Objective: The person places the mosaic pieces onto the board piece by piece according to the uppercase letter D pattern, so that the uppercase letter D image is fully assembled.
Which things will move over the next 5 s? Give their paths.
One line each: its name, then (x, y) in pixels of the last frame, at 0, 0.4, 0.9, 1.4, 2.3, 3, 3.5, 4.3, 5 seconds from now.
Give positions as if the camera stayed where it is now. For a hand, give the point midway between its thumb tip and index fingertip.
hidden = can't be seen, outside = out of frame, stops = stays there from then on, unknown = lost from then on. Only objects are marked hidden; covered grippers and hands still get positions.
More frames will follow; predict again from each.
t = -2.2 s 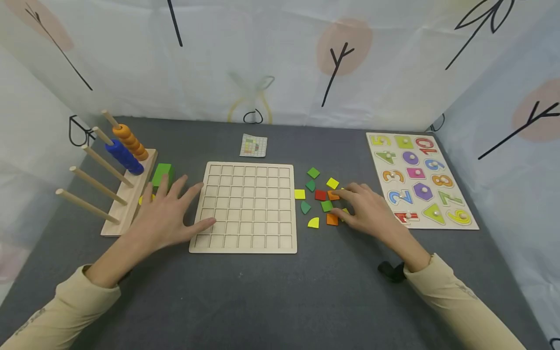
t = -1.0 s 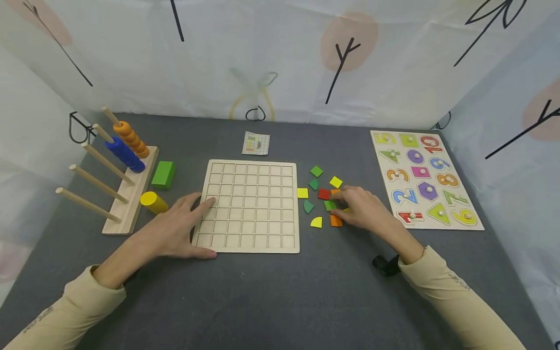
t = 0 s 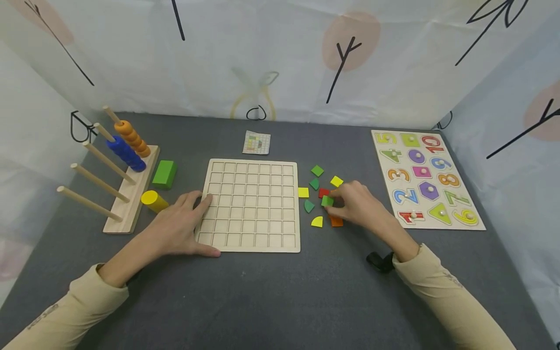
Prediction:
light green square tile: (326, 201) (310, 192) (279, 179) (246, 174) (229, 175) stops
right hand: (328, 210) (314, 201) (284, 183) (252, 177) (232, 178) (230, 184) (229, 185) (247, 166) (292, 162)

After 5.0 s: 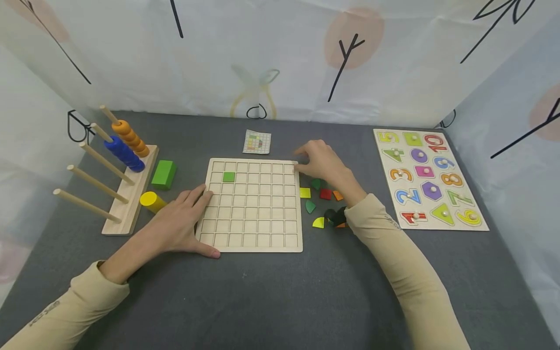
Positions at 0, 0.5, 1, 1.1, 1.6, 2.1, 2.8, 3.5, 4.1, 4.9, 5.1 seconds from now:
light green square tile: (318, 169) (318, 169) (319, 170) (318, 170) (318, 169) (317, 169) (298, 170) (265, 173) (244, 175) stops
right hand: (292, 162) (313, 167) (315, 172) (315, 172) (314, 172) (312, 172) (294, 177) (261, 178) (241, 181) (236, 183) (235, 182)

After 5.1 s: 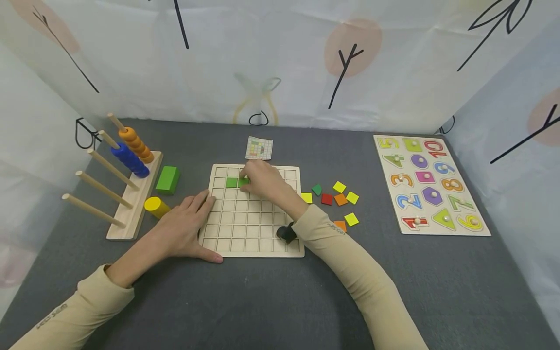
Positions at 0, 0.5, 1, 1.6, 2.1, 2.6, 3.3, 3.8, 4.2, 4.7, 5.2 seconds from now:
right hand: (238, 187) (239, 190) (240, 188) (250, 190) (282, 193) (307, 201) (303, 200) stops

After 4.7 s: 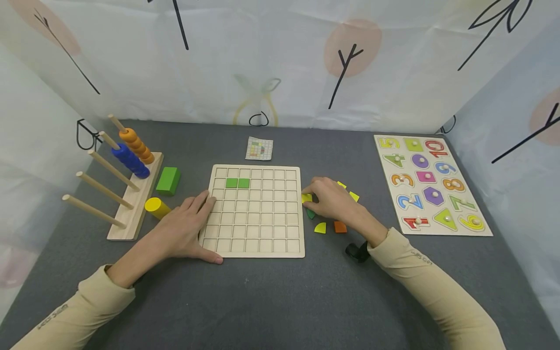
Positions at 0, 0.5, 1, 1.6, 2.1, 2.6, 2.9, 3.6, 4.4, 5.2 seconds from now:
yellow square tile: (306, 197) (305, 193) (282, 188) (258, 181) stops
right hand: (302, 201) (300, 198) (277, 193) (252, 185) (250, 188) (250, 188) (252, 188) (254, 187) (287, 187) (312, 192)

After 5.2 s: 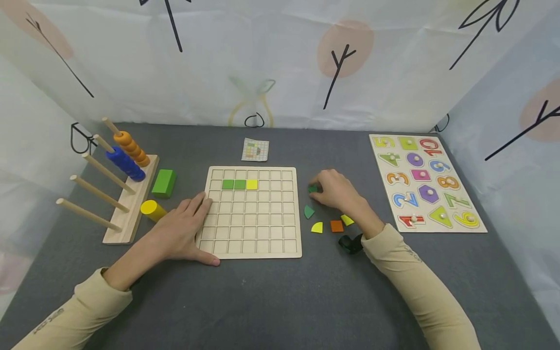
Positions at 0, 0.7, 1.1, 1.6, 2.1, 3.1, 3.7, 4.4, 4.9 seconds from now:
dark green quarter-circle tile: (312, 189) (308, 190) (307, 190) (300, 188) (280, 188) (264, 192) stops
right hand: (308, 192) (302, 194) (302, 194) (296, 198) (273, 192) (255, 200) (257, 203) (273, 195) (301, 197)

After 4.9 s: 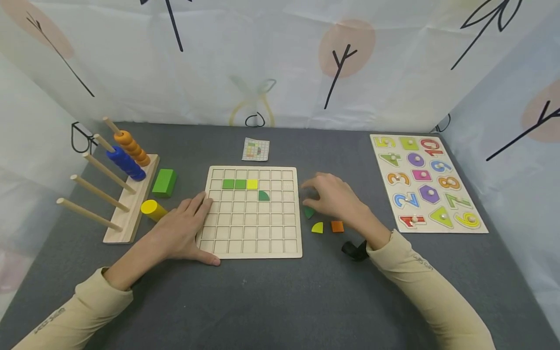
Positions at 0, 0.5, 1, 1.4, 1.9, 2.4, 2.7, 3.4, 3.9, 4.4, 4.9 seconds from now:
red square tile: (324, 199) (324, 199) (324, 198) (324, 198) (313, 198) (288, 200) (274, 203) (263, 205) stops
right hand: (301, 198) (315, 202) (320, 203) (320, 202) (308, 202) (283, 206) (270, 207) (261, 212) stops

